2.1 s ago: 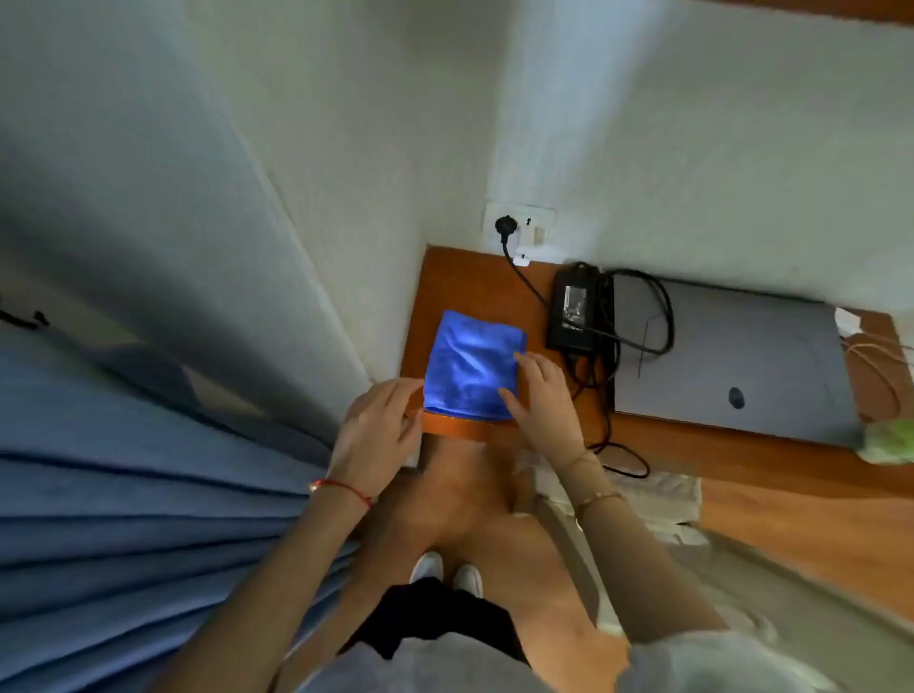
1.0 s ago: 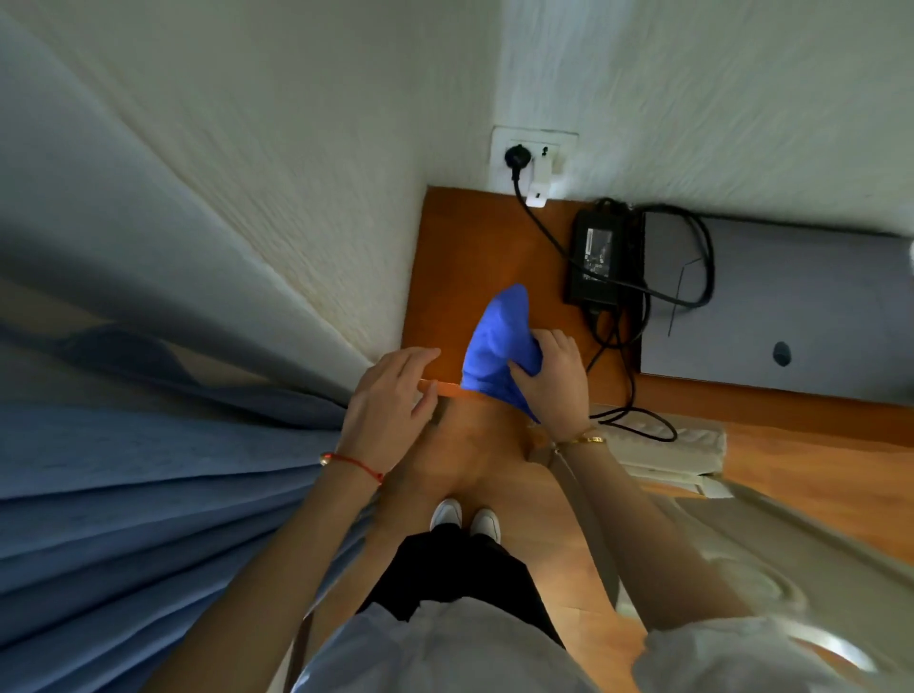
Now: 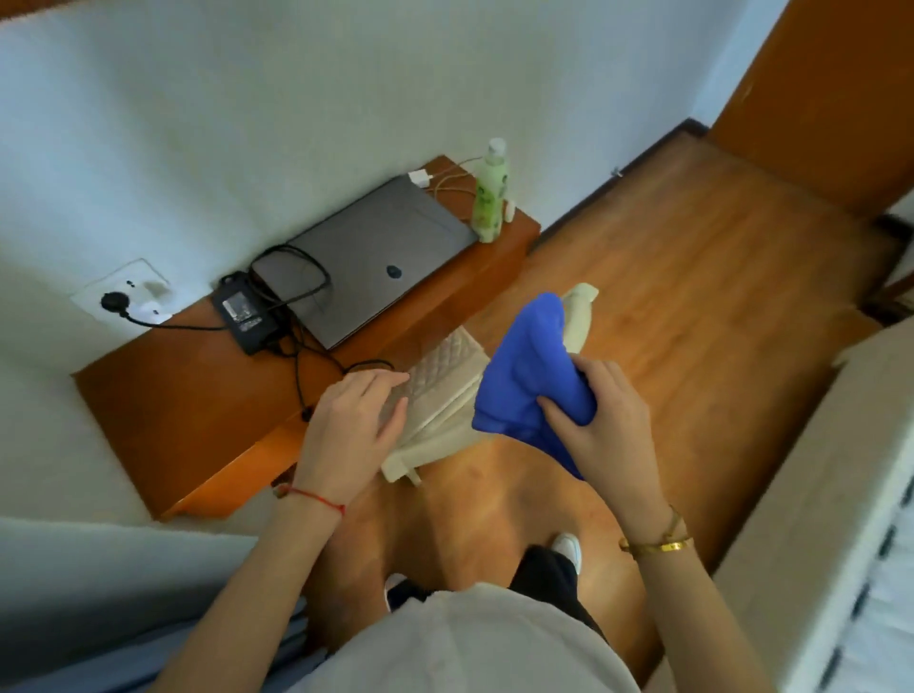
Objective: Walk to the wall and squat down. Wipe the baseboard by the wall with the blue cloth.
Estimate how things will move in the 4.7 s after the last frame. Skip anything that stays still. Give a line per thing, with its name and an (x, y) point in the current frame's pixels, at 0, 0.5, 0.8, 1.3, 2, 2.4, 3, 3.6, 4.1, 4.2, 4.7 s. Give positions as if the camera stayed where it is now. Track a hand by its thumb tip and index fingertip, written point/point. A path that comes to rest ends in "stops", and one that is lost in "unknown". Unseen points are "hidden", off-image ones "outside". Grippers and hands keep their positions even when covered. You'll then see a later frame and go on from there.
blue cloth: (533, 380) (813, 356) (802, 304) (750, 155) (689, 95) (638, 116) (550, 238) (520, 280) (516, 282) (516, 277) (517, 267)
left hand: (398, 405)/(401, 382) (665, 343)/(663, 322) (693, 290)/(692, 278) (672, 155)/(669, 148) (627, 103)/(620, 100) (585, 121)/(578, 120) (515, 253)/(512, 250) (499, 284)/(494, 284) (496, 285)/(493, 283) stops
right hand: (547, 399)/(556, 367) (813, 371)/(836, 331) (804, 321)/(823, 287) (752, 171)/(758, 147) (692, 105)/(686, 92) (644, 123)/(636, 112) (556, 242)/(548, 232) (525, 282)/(516, 270) (513, 280)/(512, 273) (514, 274)/(514, 270) (514, 263)/(519, 261)

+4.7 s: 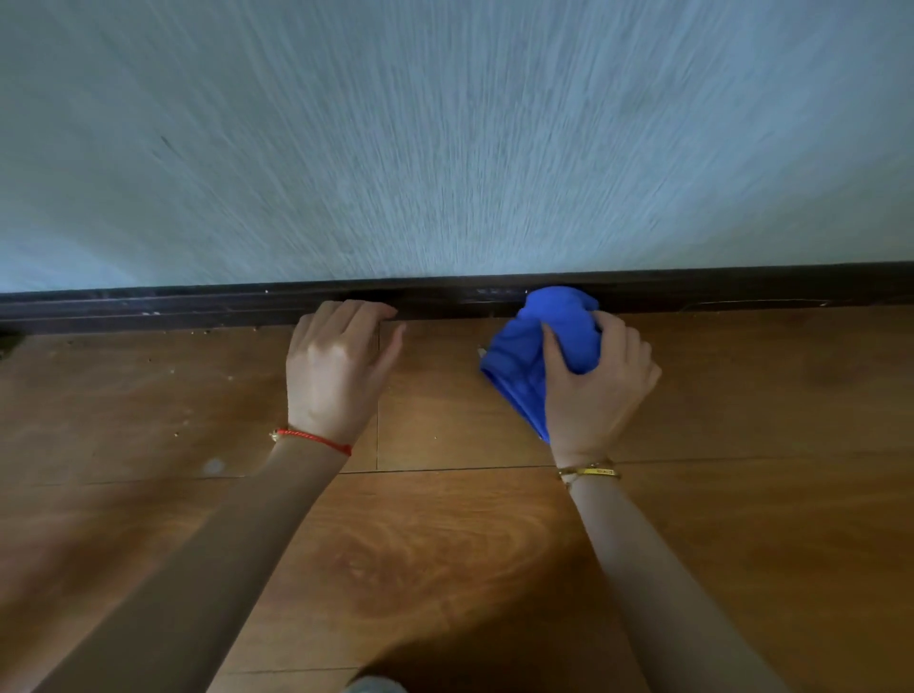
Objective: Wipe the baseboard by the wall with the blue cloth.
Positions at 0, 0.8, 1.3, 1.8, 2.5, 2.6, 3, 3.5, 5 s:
blue cloth: (538, 349) (512, 346) (569, 342) (570, 341) (527, 351) (555, 346) (538, 347) (545, 339) (575, 347)
left hand: (392, 321)/(382, 313) (398, 393)/(384, 359) (397, 392)/(383, 358) (398, 394)/(384, 358) (398, 394)/(382, 358) (399, 392)/(384, 358) (397, 392)/(383, 356) (397, 392)/(384, 356) (481, 379)/(469, 339)
right hand: (547, 323)/(582, 324) (529, 322)/(561, 311) (575, 317)/(609, 311) (587, 315)/(617, 314) (552, 320)/(567, 325) (580, 323)/(597, 325) (561, 318)/(573, 322) (568, 316)/(589, 314) (599, 321)/(641, 303)

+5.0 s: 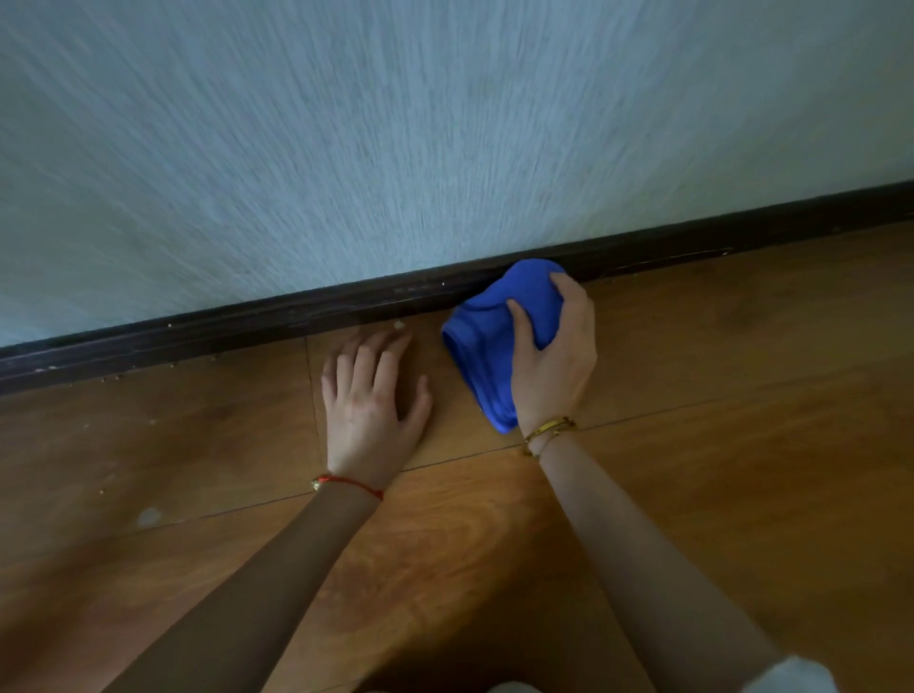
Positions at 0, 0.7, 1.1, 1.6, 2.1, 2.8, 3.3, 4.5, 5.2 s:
blue cloth: (500, 330) (576, 314) (623, 307) (612, 306) (575, 319) (558, 322) (591, 312) (749, 324) (653, 320)
left hand: (416, 377)/(398, 339) (427, 383)/(402, 339) (426, 382)/(403, 340) (429, 382)/(402, 340) (430, 382)/(403, 340) (429, 384)/(402, 343) (427, 384)/(402, 343) (619, 361)/(593, 318) (599, 359)/(573, 321)
right hand: (518, 302)/(554, 278) (597, 287)/(627, 276) (646, 279)/(671, 267) (641, 281)/(669, 269) (599, 285)/(625, 271) (586, 291)/(610, 272) (616, 282)/(649, 266) (762, 290)/(789, 266) (665, 290)/(681, 281)

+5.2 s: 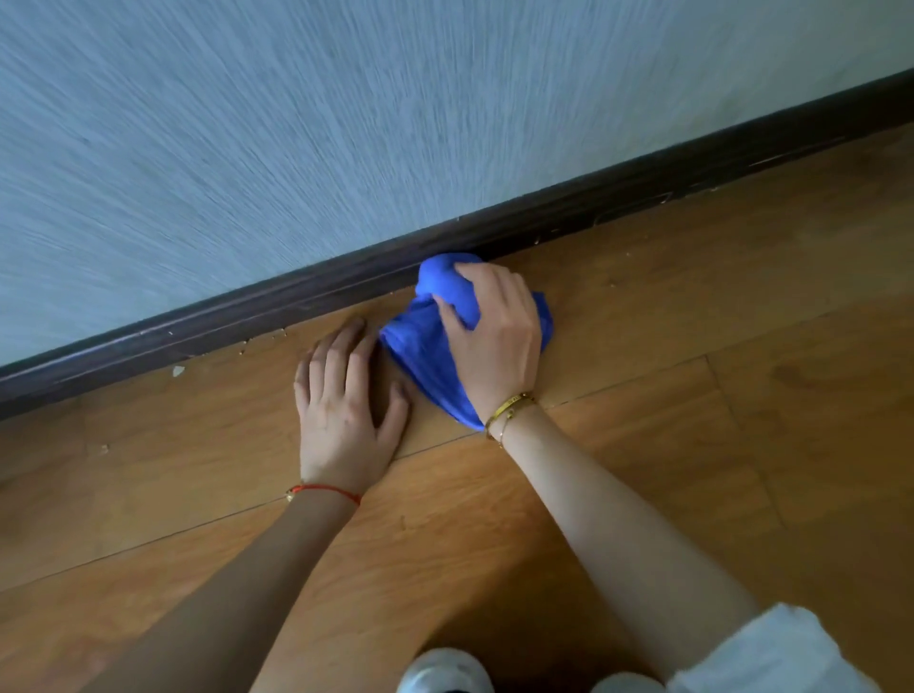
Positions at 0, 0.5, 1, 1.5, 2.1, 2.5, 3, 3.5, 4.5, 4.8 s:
blue cloth: (441, 332) (554, 286) (562, 278) (518, 290) (463, 319) (440, 327) (483, 312) (544, 286) (612, 264) (554, 290)
right hand: (452, 295)/(467, 283) (573, 246)/(588, 235) (591, 236)/(616, 220) (540, 246)/(566, 226) (472, 280)/(491, 256) (455, 285)/(469, 264) (502, 266)/(519, 245) (566, 241)/(590, 220) (641, 220)/(666, 200) (584, 248)/(597, 222)

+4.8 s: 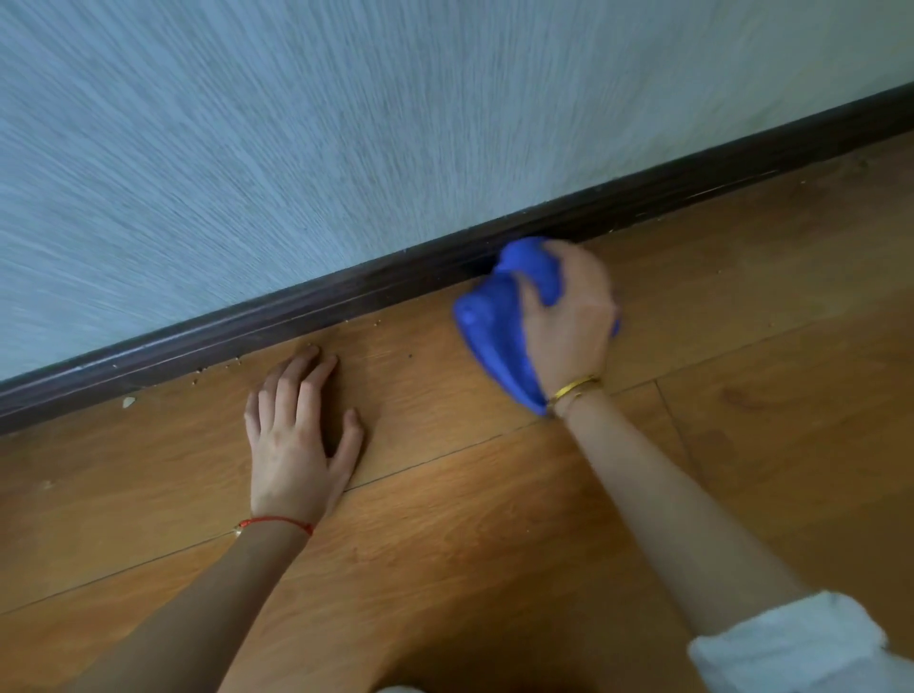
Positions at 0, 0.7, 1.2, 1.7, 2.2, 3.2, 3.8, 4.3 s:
blue cloth: (507, 317) (557, 289) (633, 261) (636, 262) (604, 275) (577, 282) (578, 303) (740, 299)
left hand: (353, 410)/(326, 360) (399, 391)/(375, 342) (497, 368)/(476, 312) (494, 368)/(472, 313) (495, 369)/(475, 311) (496, 370)/(475, 314) (496, 368)/(476, 313) (538, 359)/(523, 310)
right hand: (535, 276)/(546, 251) (583, 246)/(605, 224) (664, 220)/(695, 199) (672, 222)/(694, 202) (631, 239)/(655, 217) (602, 244)/(620, 222) (595, 258)/(613, 231) (742, 242)/(770, 208)

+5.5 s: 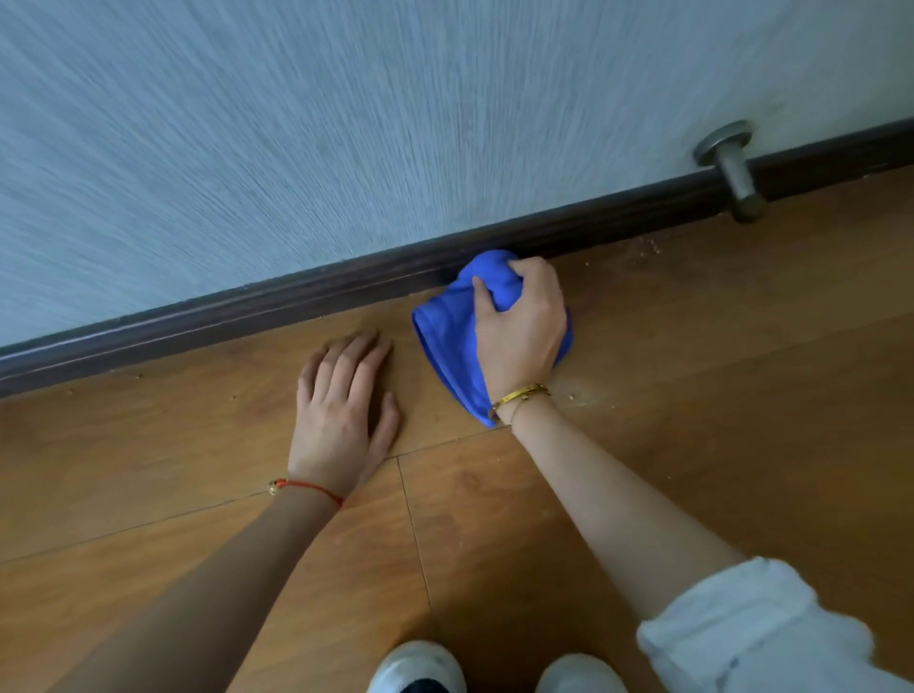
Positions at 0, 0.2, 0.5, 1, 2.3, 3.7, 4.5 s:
blue cloth: (467, 327) (451, 335) (483, 323) (438, 328) (427, 332) (427, 329) (460, 325)
left hand: (387, 391)/(380, 343) (386, 391)/(379, 344) (390, 390)/(379, 341) (389, 390)/(380, 343) (388, 390)/(378, 346) (370, 397)/(351, 346) (372, 397)/(352, 346)
right hand: (483, 279)/(503, 281) (468, 296)/(482, 295) (502, 280)/(517, 279) (457, 295)/(468, 288) (447, 297)/(458, 292) (454, 287)/(461, 280) (483, 281)/(495, 280)

